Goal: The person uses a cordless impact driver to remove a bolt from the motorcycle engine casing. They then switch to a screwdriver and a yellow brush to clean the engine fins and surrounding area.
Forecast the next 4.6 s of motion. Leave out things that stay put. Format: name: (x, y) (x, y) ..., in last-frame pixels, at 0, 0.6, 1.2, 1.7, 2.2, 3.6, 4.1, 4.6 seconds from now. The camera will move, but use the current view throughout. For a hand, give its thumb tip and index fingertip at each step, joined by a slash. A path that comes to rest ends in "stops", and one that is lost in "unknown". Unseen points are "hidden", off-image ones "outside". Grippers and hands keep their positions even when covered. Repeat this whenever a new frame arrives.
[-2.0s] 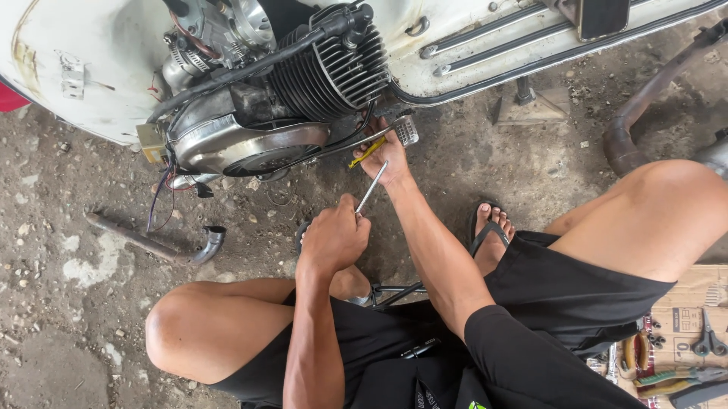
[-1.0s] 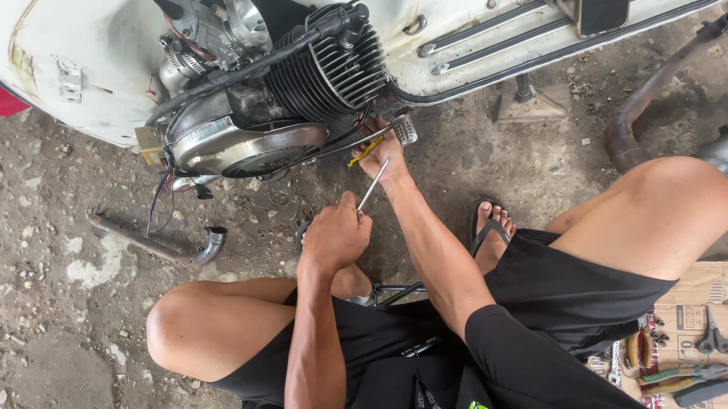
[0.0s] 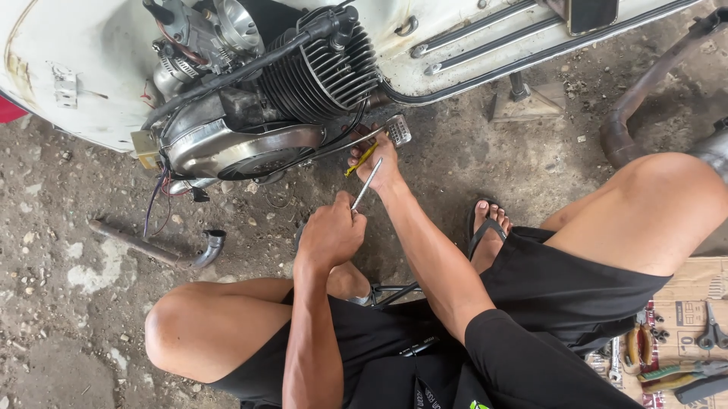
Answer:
small yellow brush: (365, 156) (439, 150) (436, 122) (440, 120) (438, 132) (439, 143) (438, 128) (446, 113)
left hand: (356, 218)/(354, 212) (355, 218)/(351, 212) (353, 217)/(348, 216) (356, 214)/(350, 215) (355, 212)/(353, 212) (364, 211)/(361, 207) (353, 211)/(352, 208) (351, 215)/(345, 193)
right hand: (375, 127)/(358, 131) (451, 134)/(434, 142) (433, 126)/(442, 130) (437, 126)/(446, 125) (435, 133)/(443, 139) (433, 145)/(445, 154) (439, 137)/(442, 132) (427, 128)/(432, 127)

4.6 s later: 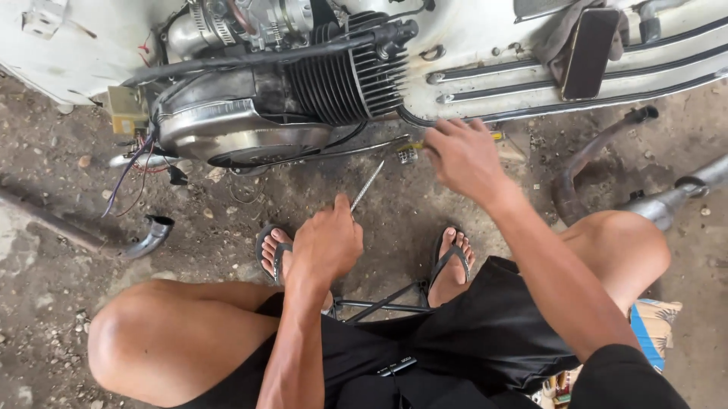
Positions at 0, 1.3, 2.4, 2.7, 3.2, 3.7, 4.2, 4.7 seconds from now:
left hand: (348, 226)/(339, 201) (354, 227)/(348, 221) stops
right hand: (425, 151)/(430, 151) (423, 151)/(429, 149) (435, 141)/(439, 143) (436, 139)/(441, 139) (422, 144)/(426, 147) (428, 143)/(431, 146) (429, 142)/(432, 145) (423, 146)/(427, 148)

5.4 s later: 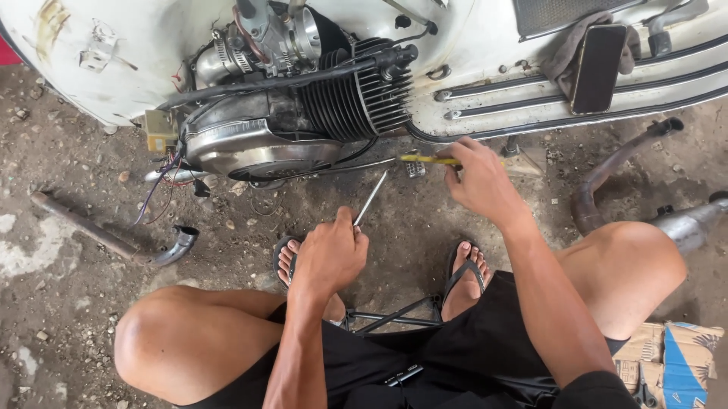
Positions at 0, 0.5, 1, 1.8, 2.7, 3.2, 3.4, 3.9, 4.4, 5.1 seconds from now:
long screwdriver with yellow handle: (359, 217) (219, 195) (225, 184) (235, 183) (239, 185) (242, 184) (244, 182) (248, 177) stops
small yellow brush: (446, 161) (351, 142) (326, 118) (326, 118) (323, 115) (326, 114) (325, 117) (325, 115) (316, 105) (322, 111)
left hand: (357, 235)/(354, 228) (224, 213)/(236, 199) (234, 203)/(241, 190) (239, 198)/(251, 183) (245, 201)/(261, 185) (245, 199)/(260, 182) (247, 196)/(260, 178) (253, 191)/(265, 175) (254, 194)/(260, 168) (254, 189)/(269, 175)
right hand: (446, 170)/(441, 162) (368, 149)/(361, 145) (339, 125)/(345, 132) (338, 119)/(347, 135) (334, 113)/(340, 130) (335, 113)/(341, 128) (337, 120)/(342, 135) (335, 117)/(343, 129) (342, 95)/(339, 109) (334, 112)/(347, 125)

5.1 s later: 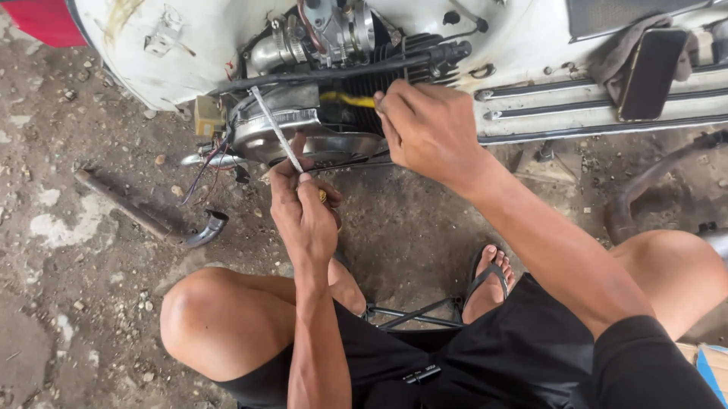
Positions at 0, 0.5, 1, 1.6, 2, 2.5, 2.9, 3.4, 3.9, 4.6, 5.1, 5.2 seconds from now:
small yellow brush: (370, 102) (376, 105) (364, 122) (365, 130) (373, 113) (381, 109) (379, 107) (372, 116) (372, 114) (321, 103) (379, 89) (350, 94)
left hand: (300, 177)/(314, 164) (300, 173)/(311, 160) (300, 176)/(314, 163) (299, 176)/(310, 162) (299, 176)/(313, 161) (300, 173)/(313, 158) (301, 173)/(313, 159) (300, 175)/(312, 157) (299, 173)/(311, 160) (291, 176)/(300, 160) stops
right hand: (381, 104)/(393, 118) (391, 107)/(399, 114) (374, 128)/(378, 133) (371, 133)/(374, 140) (380, 122)/(387, 128) (391, 116)/(397, 120) (390, 115)/(394, 116) (381, 122)/(384, 126) (381, 115)/(386, 123) (336, 109)/(342, 112) (397, 95)/(404, 98) (363, 108)/(373, 106)

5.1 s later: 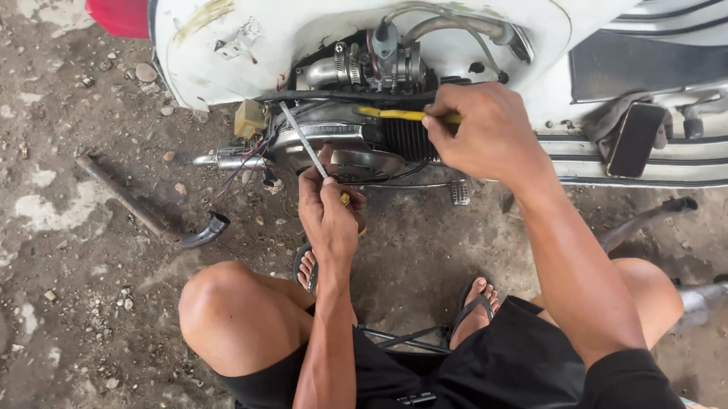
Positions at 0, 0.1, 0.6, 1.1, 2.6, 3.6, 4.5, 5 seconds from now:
small yellow brush: (415, 116) (389, 117) (418, 141) (412, 133) (415, 140) (410, 136) (407, 140) (398, 153)
right hand: (430, 122)/(436, 126) (399, 130)/(408, 130) (425, 148)/(429, 146) (420, 136)/(422, 138) (419, 145)/(420, 145) (415, 144)/(419, 144) (410, 147)/(415, 147) (398, 156)/(401, 160)

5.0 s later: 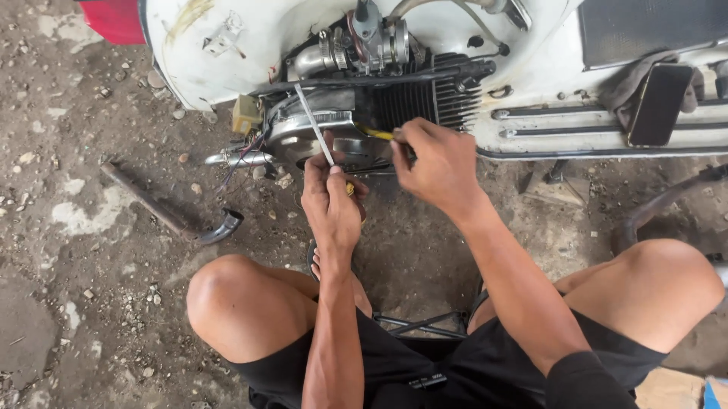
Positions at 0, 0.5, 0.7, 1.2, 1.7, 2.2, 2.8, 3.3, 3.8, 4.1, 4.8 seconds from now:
small yellow brush: (395, 137) (407, 122) (404, 120) (392, 126) (389, 133) (388, 134) (389, 128) (397, 132) (407, 126) stops
left hand: (333, 173)/(345, 160) (333, 170)/(345, 158) (334, 171)/(347, 159) (344, 172)/(354, 161) stops
right hand: (396, 140)/(398, 144) (412, 130)/(417, 132) (409, 126)/(414, 127) (396, 133)/(402, 134) (387, 137)/(390, 138) (386, 140)/(391, 140) (391, 133)/(393, 136) (399, 139)/(402, 142) (414, 132)/(416, 135) (412, 133)/(412, 138) (412, 129)/(417, 132)

